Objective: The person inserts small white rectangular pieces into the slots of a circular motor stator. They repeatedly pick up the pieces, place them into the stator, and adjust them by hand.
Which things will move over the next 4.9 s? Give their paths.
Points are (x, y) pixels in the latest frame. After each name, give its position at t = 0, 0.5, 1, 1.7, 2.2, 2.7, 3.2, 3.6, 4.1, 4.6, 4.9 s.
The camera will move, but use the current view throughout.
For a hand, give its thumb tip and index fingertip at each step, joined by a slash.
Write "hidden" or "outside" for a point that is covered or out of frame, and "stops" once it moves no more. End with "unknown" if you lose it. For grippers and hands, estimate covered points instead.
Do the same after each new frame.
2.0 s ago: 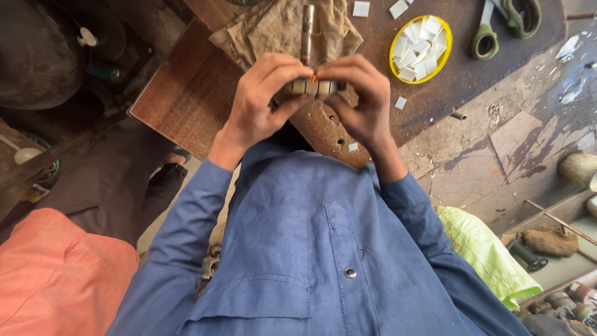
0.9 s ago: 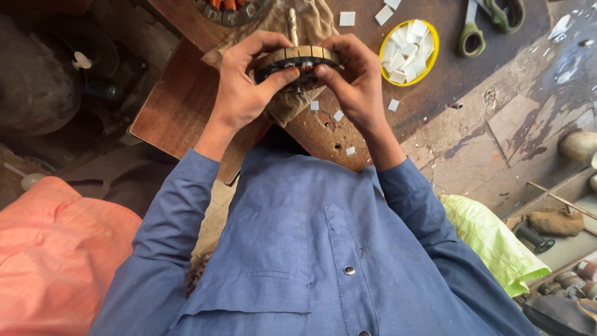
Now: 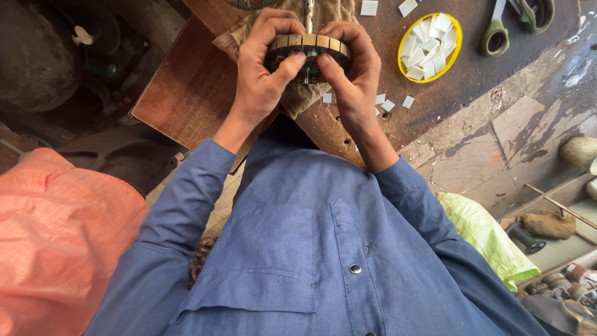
circular motor stator with shaft: (308, 54) (311, 51) (307, 49) (312, 50) (311, 50) (312, 51) (310, 55) (309, 61) (310, 66) (312, 68) (316, 65)
left hand: (301, 56)/(300, 39) (307, 55)/(307, 35) (304, 52)/(305, 32) (311, 56)/(307, 29) (314, 58)/(312, 28) (314, 60)/(313, 30) (310, 57)/(308, 29) (312, 61)/(309, 34) (310, 64)/(313, 36) (323, 59)/(324, 41) (343, 33)/(340, 25)
right hand: (322, 59)/(328, 43) (327, 56)/(329, 37) (318, 56)/(321, 42) (323, 52)/(331, 32) (326, 51)/(333, 33) (329, 50)/(335, 33) (331, 51)/(331, 33) (330, 53)/(334, 36) (329, 71)/(343, 42) (337, 65)/(350, 57) (350, 55)/(362, 50)

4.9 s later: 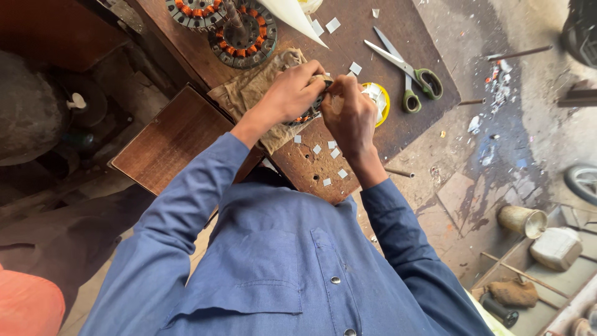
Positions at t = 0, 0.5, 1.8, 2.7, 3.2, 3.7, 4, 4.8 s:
circular motor stator with shaft: (303, 101) (302, 102) (305, 105) (309, 101) (306, 101) (308, 100) (309, 104) (317, 101)
left hand: (322, 79)/(319, 77) (326, 75)/(323, 79) (328, 79)/(330, 78) (328, 79)/(331, 77) (330, 75)/(331, 81) (307, 88)/(321, 76) (310, 100)/(325, 85) (333, 97)/(333, 92)
right hand: (328, 94)/(336, 87) (331, 89)/(343, 93) (325, 95)/(336, 96) (332, 96)/(339, 94) (336, 90)/(345, 95) (350, 108)/(343, 119) (346, 103)/(337, 119) (345, 101)/(334, 99)

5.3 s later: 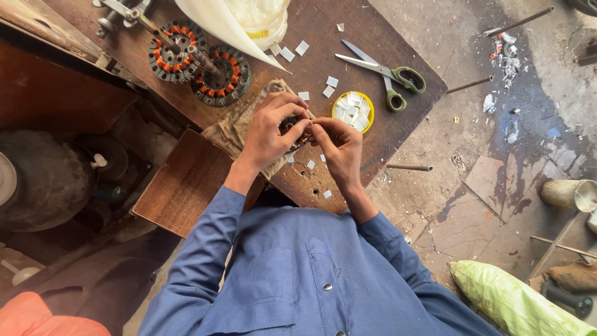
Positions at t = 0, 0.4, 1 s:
circular motor stator with shaft: (291, 130) (289, 129) (278, 152)
left hand: (307, 122)/(304, 118) (303, 123)/(304, 120) (297, 140)/(297, 135)
right hand: (314, 128)/(311, 121) (313, 128)/(310, 125) (299, 138)/(298, 138)

